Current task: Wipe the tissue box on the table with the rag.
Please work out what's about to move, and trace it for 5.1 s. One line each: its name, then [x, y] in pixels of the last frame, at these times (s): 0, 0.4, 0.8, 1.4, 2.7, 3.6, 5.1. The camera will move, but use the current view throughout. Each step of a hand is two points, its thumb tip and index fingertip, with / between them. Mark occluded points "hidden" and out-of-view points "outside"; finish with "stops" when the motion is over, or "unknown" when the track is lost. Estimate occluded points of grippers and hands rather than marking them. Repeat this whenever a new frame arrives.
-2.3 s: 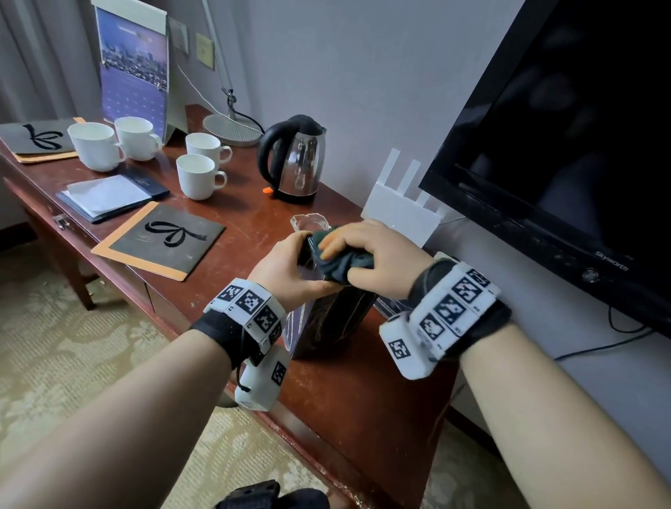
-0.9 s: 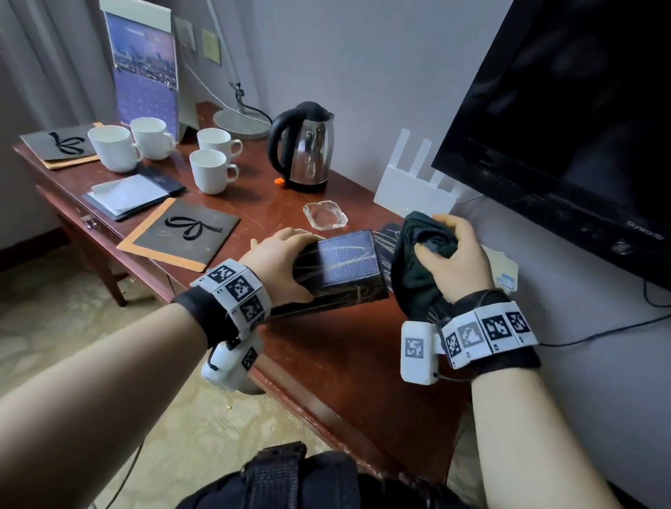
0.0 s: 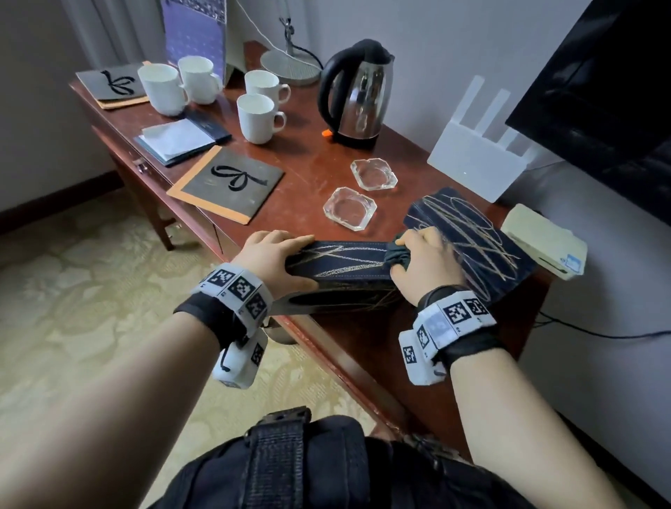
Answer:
dark tissue box with oval slot: [341, 275] [346, 274] [343, 275] [346, 274] [314, 275] [380, 277] [341, 240]
dark green rag: [396, 255] [399, 239] [401, 266] [415, 280] [337, 257] [296, 275] [442, 196]
left hand: [318, 280]/[313, 228] [324, 276]/[321, 227] [324, 278]/[320, 227] [324, 277]/[320, 227] [297, 278]/[285, 228] [309, 310]/[300, 257] [346, 233]/[345, 171]
right hand: [397, 262]/[398, 243] [398, 241]/[397, 228] [400, 254]/[395, 237] [427, 277]/[429, 267] [347, 263]/[327, 242] [313, 283]/[291, 252] [449, 166]/[443, 127]

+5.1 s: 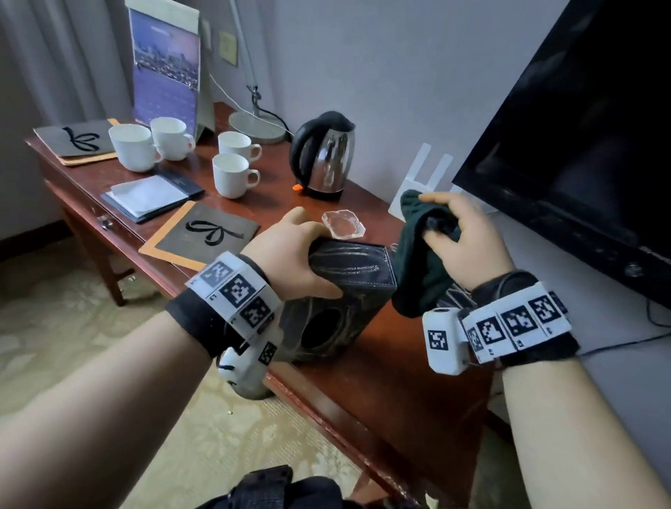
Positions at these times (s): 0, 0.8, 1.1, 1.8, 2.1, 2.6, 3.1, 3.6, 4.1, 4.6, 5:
dark tissue box with oval slot: [338, 296] [327, 299] [322, 303] [311, 305] [305, 320] [308, 312] [324, 297] [344, 292] [340, 290] [356, 325] [349, 346]
dark green rag: [421, 254] [411, 284] [375, 295] [358, 287] [329, 303] [348, 316] [381, 302] [406, 274] [363, 295] [426, 303] [411, 337]
left hand: [344, 290]/[336, 234] [329, 298]/[308, 241] [323, 292]/[305, 236] [336, 296]/[312, 244] [322, 290]/[305, 239] [326, 293]/[306, 240] [315, 338]/[303, 283] [338, 325]/[318, 264] [356, 308]/[326, 264] [354, 314]/[342, 298] [343, 313]/[331, 314]
right hand: [424, 229]/[417, 199] [406, 250]/[380, 235] [378, 276]/[343, 266] [361, 232]/[328, 217] [339, 278]/[291, 279] [358, 280]/[310, 278] [393, 263]/[357, 259] [404, 245]/[407, 211] [375, 276]/[347, 257] [440, 278]/[434, 257] [414, 320]/[418, 303]

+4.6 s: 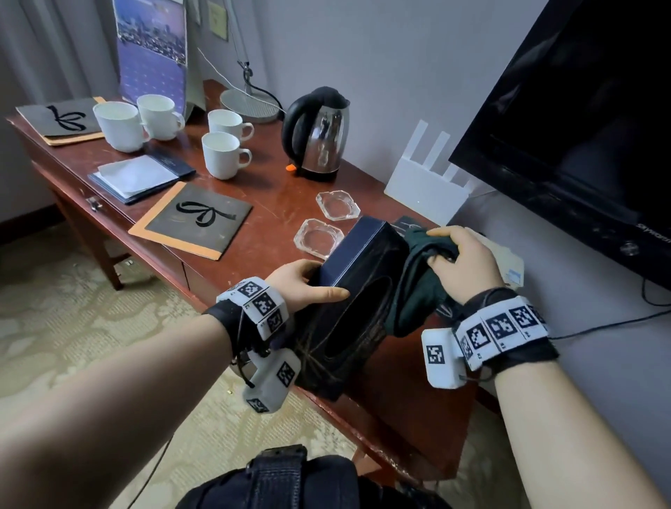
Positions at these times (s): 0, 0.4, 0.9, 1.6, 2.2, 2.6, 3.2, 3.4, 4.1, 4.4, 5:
dark tissue box with oval slot: [346, 304] [340, 326] [330, 324] [344, 312] [347, 313] [347, 315] [347, 314] [347, 309] [345, 316] stops
dark green rag: [417, 281] [402, 316] [364, 303] [372, 280] [383, 304] [371, 297] [372, 296] [358, 328] [368, 315] [372, 308] [374, 314]
left hand: [344, 293]/[333, 277] [334, 293]/[323, 294] [331, 304]/[311, 296] [360, 369]/[326, 295] [357, 367]/[313, 293] stops
right hand: [431, 256]/[425, 235] [405, 299]/[410, 282] [347, 321]/[365, 297] [385, 289]/[366, 269] [395, 310]/[371, 302] [384, 305]/[361, 293] [365, 312]/[362, 289] [372, 337]/[351, 331] [378, 316]/[358, 317] [379, 301]/[360, 308] [376, 304]/[356, 304]

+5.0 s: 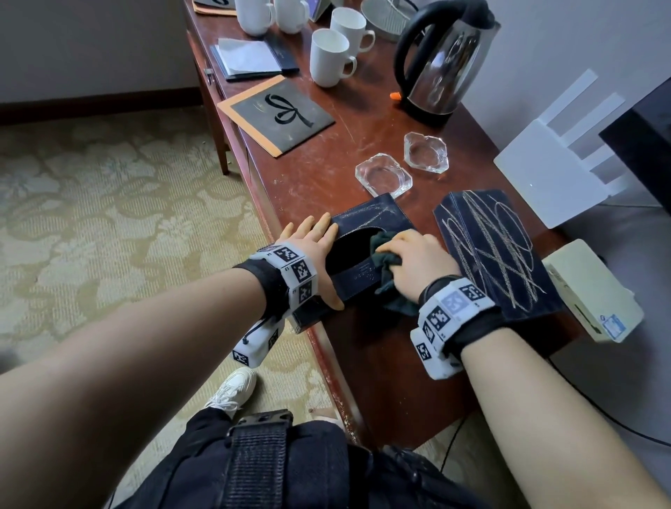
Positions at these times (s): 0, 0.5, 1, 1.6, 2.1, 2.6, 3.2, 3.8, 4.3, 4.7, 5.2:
dark tissue box with oval slot: [353, 252] [356, 249] [355, 253] [350, 258] [347, 257] [368, 253] [369, 253] [356, 250] [357, 256] [359, 256] [347, 274]
dark green rag: [388, 269] [357, 276] [389, 283] [408, 257] [335, 290] [364, 278] [350, 265] [347, 286] [342, 283] [355, 296] [367, 225]
left hand: [341, 306]/[337, 219] [342, 307]/[336, 219] [342, 306]/[337, 219] [316, 309]/[325, 224] [291, 304]/[297, 225] [314, 289]/[324, 230] [304, 287]/[322, 242] [306, 285]/[321, 242] [304, 282]/[318, 245] [302, 283]/[309, 242] [299, 258]/[317, 223]
right hand: [394, 259]/[375, 250] [366, 281]/[347, 270] [398, 270]/[374, 263] [421, 255]/[401, 244] [337, 306]/[326, 288] [364, 292]/[359, 273] [343, 287]/[337, 271] [346, 248]/[340, 234] [346, 243]/[339, 228] [358, 273]/[341, 262] [363, 216]/[367, 181]

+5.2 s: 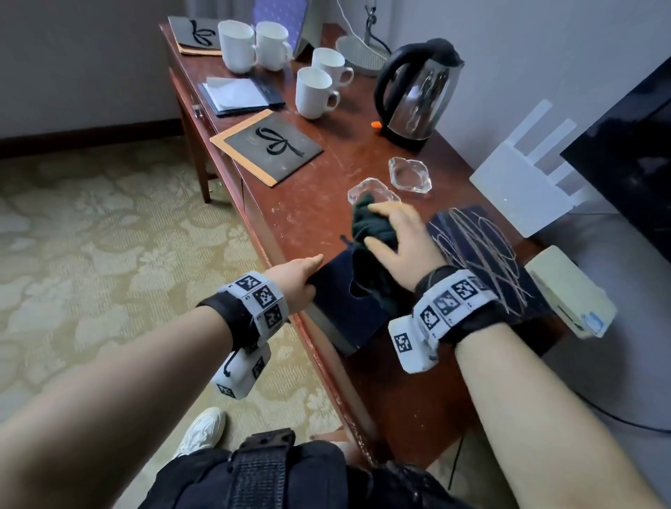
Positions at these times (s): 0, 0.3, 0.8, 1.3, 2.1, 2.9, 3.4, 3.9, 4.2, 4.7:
dark tissue box with oval slot: [354, 294] [370, 286] [371, 280] [377, 278] [373, 279] [378, 277] [374, 279] [372, 280] [372, 277] [379, 270]
dark green rag: [373, 247] [337, 258] [404, 236] [415, 262] [412, 261] [384, 269] [420, 246] [392, 262] [383, 269] [425, 288]
left hand: [308, 283]/[322, 247] [343, 302]/[317, 252] [344, 302]/[316, 251] [345, 302]/[318, 252] [346, 302]/[317, 252] [345, 302]/[316, 252] [345, 301]/[317, 252] [347, 301]/[319, 252] [349, 299]/[318, 251] [378, 344]/[372, 268]
right hand: [369, 239]/[370, 207] [352, 272]/[333, 243] [427, 225]/[414, 214] [435, 257]/[420, 243] [418, 237]/[403, 236] [377, 285]/[374, 278] [432, 260]/[411, 245] [408, 260]/[384, 245] [396, 268]/[372, 251] [443, 293]/[419, 274]

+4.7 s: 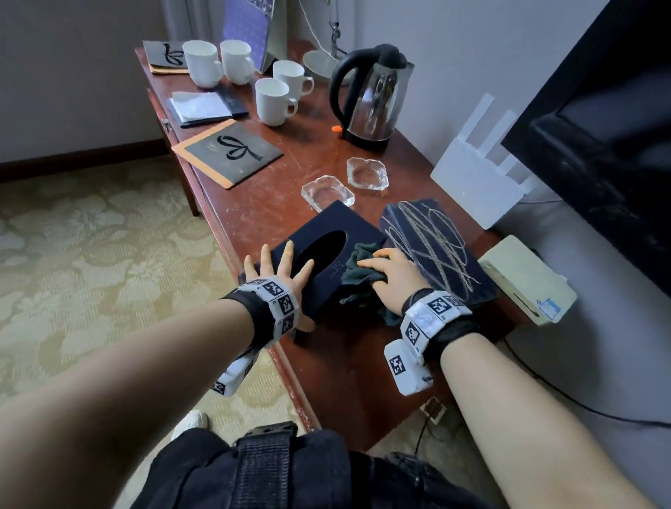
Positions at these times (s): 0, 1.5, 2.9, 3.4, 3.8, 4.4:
dark tissue box with oval slot: [320, 260] [302, 250] stops
dark green rag: [363, 275] [450, 375] [396, 342] [428, 357] [456, 325] [381, 364]
dark flat-topped box: [438, 250] [420, 286] [419, 314] [429, 316] [428, 321] [426, 331]
left hand: [315, 331]/[313, 259] [391, 322]/[371, 288] [370, 383]/[355, 353] [389, 390]/[356, 356] [438, 407]/[406, 350] [399, 412]/[357, 381]
right hand: [379, 279]/[357, 263] [455, 353]/[441, 349] [395, 341]/[370, 316] [437, 348]/[407, 354] [472, 323]/[448, 314] [391, 379]/[368, 359]

